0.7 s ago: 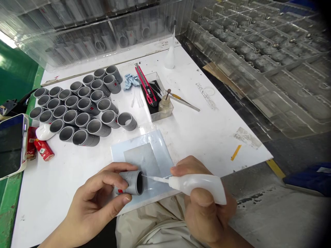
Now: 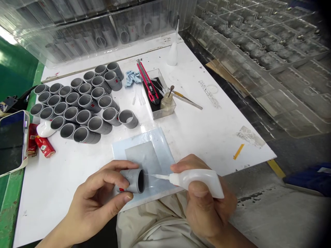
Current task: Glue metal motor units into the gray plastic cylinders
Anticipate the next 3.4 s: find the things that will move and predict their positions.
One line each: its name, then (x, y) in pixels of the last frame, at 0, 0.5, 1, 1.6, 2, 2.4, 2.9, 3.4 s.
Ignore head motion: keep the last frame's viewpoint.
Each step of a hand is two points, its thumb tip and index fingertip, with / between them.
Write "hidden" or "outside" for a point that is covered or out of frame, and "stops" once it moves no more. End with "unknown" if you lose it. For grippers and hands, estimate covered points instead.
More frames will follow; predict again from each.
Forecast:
white glue squeeze bottle: (197, 182) (202, 185) (202, 185) (202, 185) (198, 183) (198, 184) (204, 187) (192, 180)
left hand: (128, 190)/(126, 188) (129, 191)/(131, 165) (129, 194)/(129, 175) (129, 193)/(132, 178) (129, 192)/(131, 178) (127, 191)/(131, 185) (128, 190)/(131, 178) (128, 188)/(128, 184)
right hand: (191, 184)/(177, 171) (199, 188)/(179, 176) unknown

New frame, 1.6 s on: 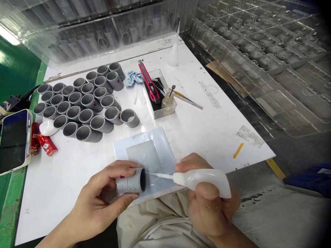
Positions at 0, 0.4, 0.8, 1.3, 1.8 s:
white glue squeeze bottle: (203, 181) (199, 179) (199, 181) (205, 183) (193, 177)
left hand: (131, 190)/(134, 175) (131, 190)/(133, 176) (129, 189)/(133, 182) (130, 187)/(133, 175) (129, 186)/(130, 182)
right hand: (198, 185)/(180, 171) (192, 182)/(180, 170) (195, 182)/(178, 173) (198, 189)/(183, 175) (189, 178)/(175, 174)

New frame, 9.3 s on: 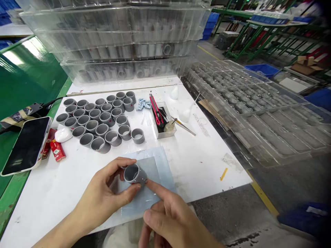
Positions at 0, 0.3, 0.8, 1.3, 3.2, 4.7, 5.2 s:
gray plastic cylinder: (135, 175) (137, 181) (141, 181) (141, 182) (145, 193) hidden hidden
round metal motor unit: (143, 181) (138, 181) (142, 182) (141, 183) (146, 194) hidden hidden
thin metal rod tool with round knob: (173, 122) (173, 122) (175, 115) hidden (163, 192) (171, 119) (171, 119)
left hand: (137, 182)/(135, 164) (135, 188)/(139, 170) (138, 191)/(140, 173) (140, 193)/(140, 173) (141, 199)/(148, 182) unknown
right hand: (142, 209)/(143, 181) (158, 186)/(157, 171) (175, 114)/(174, 115) unknown

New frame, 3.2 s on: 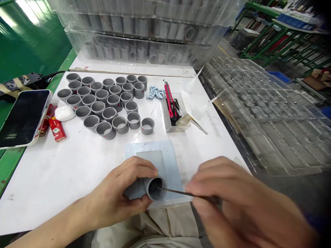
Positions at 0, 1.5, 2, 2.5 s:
white glue squeeze bottle: (202, 108) (202, 108) (208, 112) (248, 150)
thin metal rod tool with round knob: (189, 194) (193, 111) stops
right hand: (190, 190)/(187, 192) (210, 112)/(208, 113) (205, 112)/(204, 115) (236, 153)/(230, 138)

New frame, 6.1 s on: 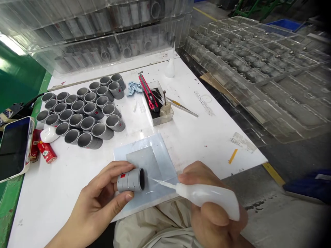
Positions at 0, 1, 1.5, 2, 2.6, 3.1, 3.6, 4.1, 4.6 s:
white glue squeeze bottle: (208, 198) (193, 190) (207, 183) (197, 188) (186, 182) (186, 179) (189, 176) (195, 178) (192, 176)
left hand: (131, 187)/(132, 169) (131, 188)/(134, 171) (132, 190)/(128, 167) (128, 190)/(122, 200) (124, 188)/(123, 205) (124, 189)/(122, 205) (126, 190)/(123, 204) (127, 190)/(124, 178) (128, 191)/(125, 178)
right hand: (204, 207)/(187, 180) (185, 198)/(175, 176) (216, 187)/(183, 175) (192, 192)/(175, 181) (179, 182)/(166, 179) (179, 179)/(166, 175) (183, 176)/(170, 170) (195, 174)/(174, 174) (189, 175)/(172, 173)

